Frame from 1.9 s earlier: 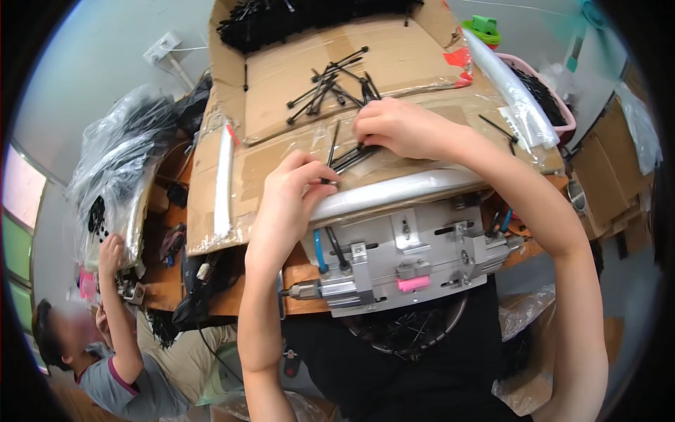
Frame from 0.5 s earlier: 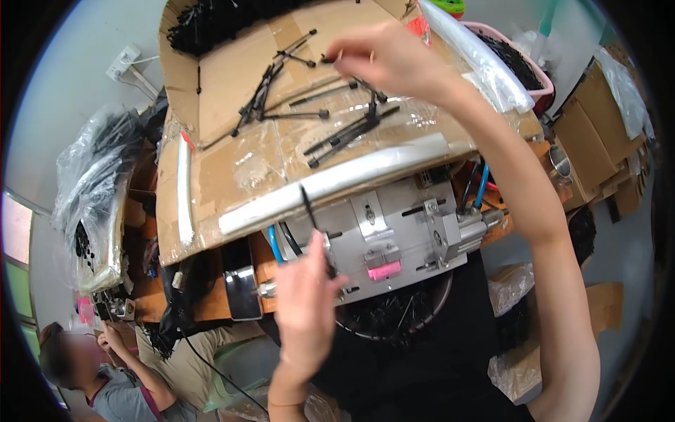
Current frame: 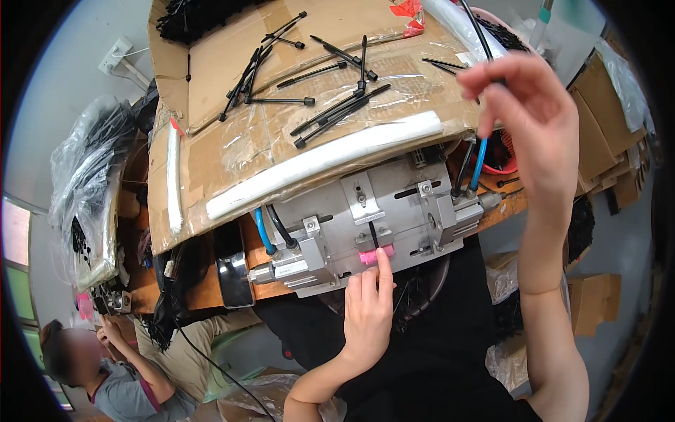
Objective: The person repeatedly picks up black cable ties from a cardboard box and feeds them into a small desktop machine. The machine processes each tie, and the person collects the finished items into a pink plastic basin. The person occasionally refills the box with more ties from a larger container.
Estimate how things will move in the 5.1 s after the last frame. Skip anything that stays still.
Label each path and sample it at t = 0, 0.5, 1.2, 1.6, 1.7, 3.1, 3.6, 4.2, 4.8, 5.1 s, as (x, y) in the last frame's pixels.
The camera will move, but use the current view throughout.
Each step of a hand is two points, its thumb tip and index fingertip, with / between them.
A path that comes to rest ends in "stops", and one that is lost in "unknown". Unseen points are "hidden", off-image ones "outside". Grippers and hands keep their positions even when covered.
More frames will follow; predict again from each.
black cable tie: (480, 37) (375, 242) (378, 246) hidden hidden hidden hidden hidden hidden hidden
black cable tie: (329, 123) (328, 123) (323, 161) (374, 237) (371, 237) hidden hidden hidden hidden hidden
black cable tie: (363, 63) (363, 63) (353, 74) (450, 49) (458, 72) hidden hidden hidden hidden hidden
black cable tie: (326, 113) (326, 113) (326, 113) (326, 113) (326, 113) (411, 47) (417, 276) (374, 261) hidden hidden
black cable tie: (356, 103) (356, 103) (356, 103) (356, 103) (356, 103) (366, 244) (376, 250) hidden hidden hidden
black cable tie: (282, 101) (282, 101) (282, 101) (282, 101) (282, 101) (282, 101) (282, 101) (325, 215) (378, 265) hidden
black cable tie: (340, 55) (340, 55) (340, 55) (340, 55) (340, 55) (340, 55) (340, 55) (340, 55) (423, 215) (374, 241)
black cable tie: (312, 75) (312, 75) (312, 75) (312, 75) (312, 75) (312, 75) (312, 75) (312, 75) (312, 75) (284, 83)
left hand: (387, 286)/(382, 249) (304, 141)/(303, 131) (314, 238)/(324, 184) (379, 289)/(380, 252) (377, 289)/(377, 253) (380, 300)/(372, 261) (328, 237)/(317, 190) (349, 273)/(346, 239) (371, 211)/(364, 169) (357, 65)/(325, 61)
right hand: (489, 95)/(479, 62) (387, 291)/(379, 259) (361, 72)/(349, 68) (460, 105)/(452, 78) (461, 151)/(461, 124) (434, 76)/(421, 62) (415, 282)/(415, 248) (363, 99)/(371, 69) (424, 259)/(423, 244) (389, 288)/(378, 261)

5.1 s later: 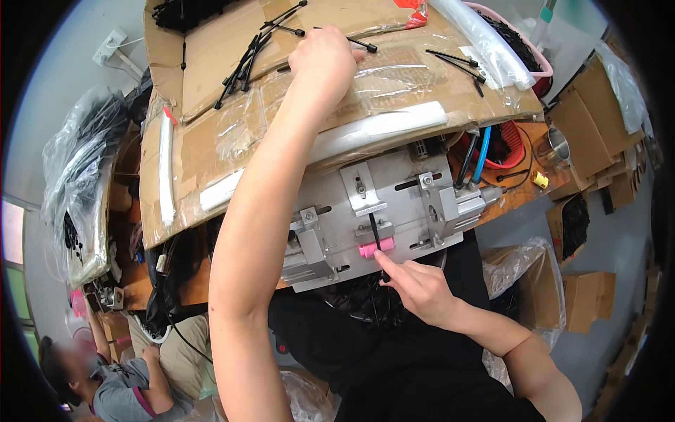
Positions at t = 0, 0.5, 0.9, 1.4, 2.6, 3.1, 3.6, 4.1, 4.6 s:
black cable tie: (287, 69) (359, 224) (371, 229) hidden hidden hidden hidden hidden hidden
black cable tie: (356, 42) (329, 39) (404, 81) (376, 229) hidden hidden hidden hidden hidden
black cable tie: hidden hidden hidden hidden (276, 135) (366, 229) (369, 229) hidden hidden
black cable tie: hidden hidden hidden hidden (358, 84) (425, 34) (444, 218) (376, 230) (376, 244)
black cable tie: hidden hidden hidden hidden (279, 103) (279, 103) (279, 103) (284, 98) (311, 225)
black cable tie: hidden hidden hidden hidden (321, 84) (321, 84) (321, 84) (321, 84) (300, 73)
left hand: (362, 53)/(329, 48) (368, 288)/(370, 246) (380, 285)/(378, 245) (362, 296)/(345, 254) (246, 179)/(250, 162) (378, 292)/(371, 250) (385, 282)/(380, 243) (262, 138)/(266, 119) (342, 283)/(326, 244)
right hand: (389, 281)/(379, 252) (355, 47)/(355, 32) (426, 164)/(417, 136) (388, 283)/(379, 247) (389, 79)/(388, 72) (453, 53)/(432, 47) (441, 240)/(447, 209) (387, 287)/(378, 249) (288, 71)/(293, 69)

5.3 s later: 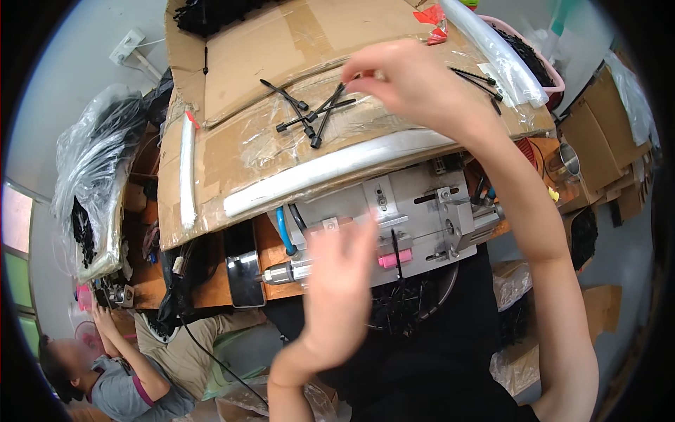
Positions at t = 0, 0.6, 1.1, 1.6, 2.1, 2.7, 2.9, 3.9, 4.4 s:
pink plastic basin: (406, 301) (406, 301) (406, 301) (406, 301) (406, 301) (406, 301) (406, 301) (406, 301) (390, 298)
black cable tie: (364, 76) (437, 34) (513, 113) (417, 245) hidden hidden hidden hidden hidden
black cable tie: (314, 114) (320, 133) (393, 238) (401, 253) hidden hidden hidden hidden hidden
black cable tie: (284, 94) (284, 94) (284, 94) (284, 94) (299, 136) (389, 237) hidden hidden hidden
black cable tie: (328, 116) (328, 116) (328, 116) (328, 116) (328, 116) (431, 146) (420, 248) hidden hidden
black cable tie: (298, 113) (298, 113) (298, 113) (298, 113) (298, 113) (298, 113) (298, 113) (393, 241) hidden
left hand: (361, 252)/(370, 217) (282, 165)/(285, 147) (396, 293)/(399, 256) (336, 143)/(320, 107) (322, 196)/(318, 172) (376, 276)/(372, 234) (254, 169)/(246, 142) (404, 294)/(400, 253) (330, 285)/(324, 274)
right hand: (347, 88)/(349, 81) (454, 33)/(438, 31) (543, 140)/(519, 116) (414, 297)/(419, 261) (413, 265)/(400, 229) (431, 231)/(427, 193) (421, 301)/(424, 268) (441, 286)/(451, 249) (394, 308)/(396, 274)

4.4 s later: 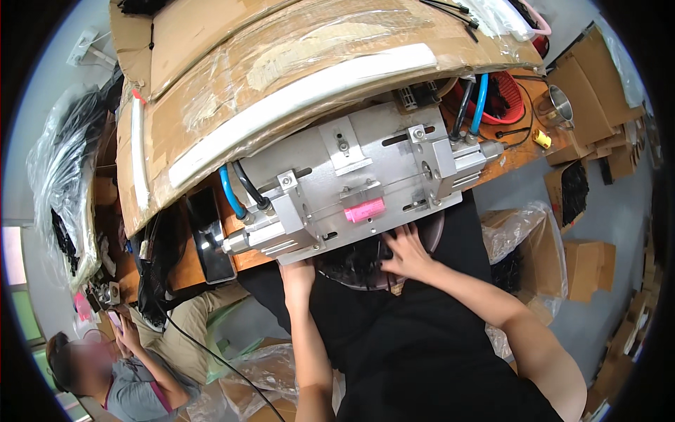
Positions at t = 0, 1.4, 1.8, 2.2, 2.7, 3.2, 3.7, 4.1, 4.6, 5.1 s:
pink plastic basin: (371, 256) (375, 242) (370, 238) (486, 228) (556, 305) (558, 329) (531, 263) (457, 259) (467, 265) (428, 226)
left hand: (308, 247)/(301, 237) (300, 225)/(300, 219) (307, 228)/(303, 218) (332, 201)/(330, 197) (462, 207)/(466, 191) (424, 211)/(424, 194) (444, 237)/(439, 210) (422, 247)/(412, 212) (425, 245)/(419, 219) (343, 228)/(348, 222)
right hand: (379, 266)/(377, 229) (429, 260)/(429, 261) (426, 209)/(435, 199) (541, 204)/(541, 173) (595, 305)/(603, 273) (576, 272)/(577, 268) (585, 255)/(572, 242) (471, 275)/(481, 258) (488, 255)/(496, 246) (518, 210)/(501, 201)

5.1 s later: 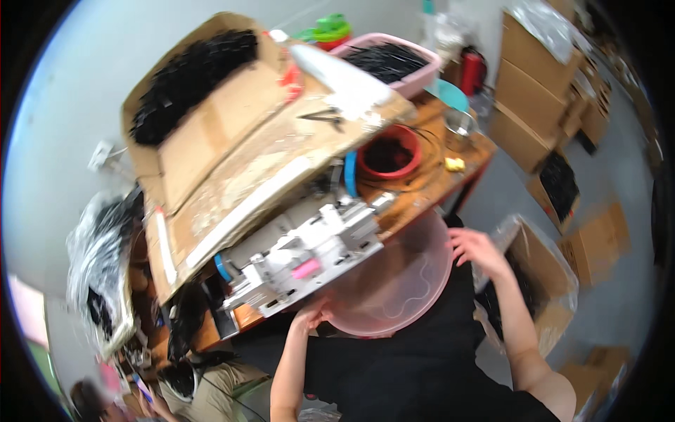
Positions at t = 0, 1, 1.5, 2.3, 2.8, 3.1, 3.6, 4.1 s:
pink plastic basin: (388, 276) (329, 304) stops
bunch of black cable ties: hidden hidden hidden (167, 87) (167, 85) (162, 78) (145, 69) (154, 85)
right hand: (460, 235)/(448, 233) (153, 365)/(169, 349) (224, 124)/(204, 125) (147, 73)/(163, 70) (147, 72)/(160, 72) (151, 66)/(160, 66) (153, 57)/(154, 52) (162, 90)/(157, 73)

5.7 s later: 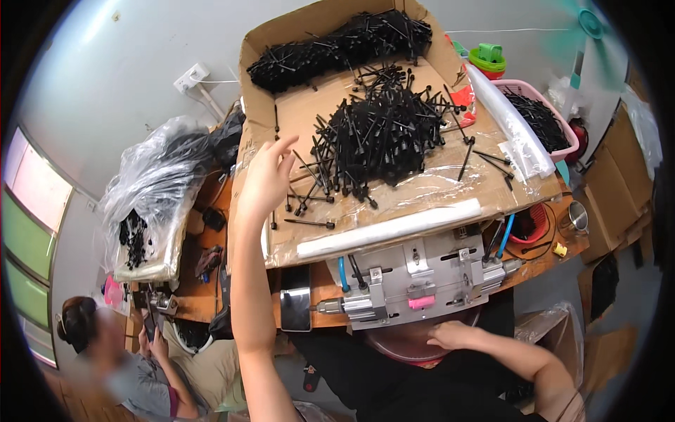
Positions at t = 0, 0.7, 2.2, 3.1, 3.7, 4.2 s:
pink plastic basin: (411, 340) (424, 328) stops
black cable tie: hidden hidden hidden hidden (358, 178) (394, 207)
black cable tie: hidden hidden hidden hidden (407, 131) (456, 119)
left hand: (288, 156)/(293, 138) (288, 210)/(287, 203) (409, 336)/(415, 301) (364, 242)/(371, 219) (349, 181)/(358, 163) (376, 234)/(378, 218)
right hand: (427, 344)/(432, 338) (442, 357)/(435, 353) (467, 307)/(469, 286) (439, 217)/(433, 199) (429, 135)/(424, 132) (476, 121)/(468, 112)

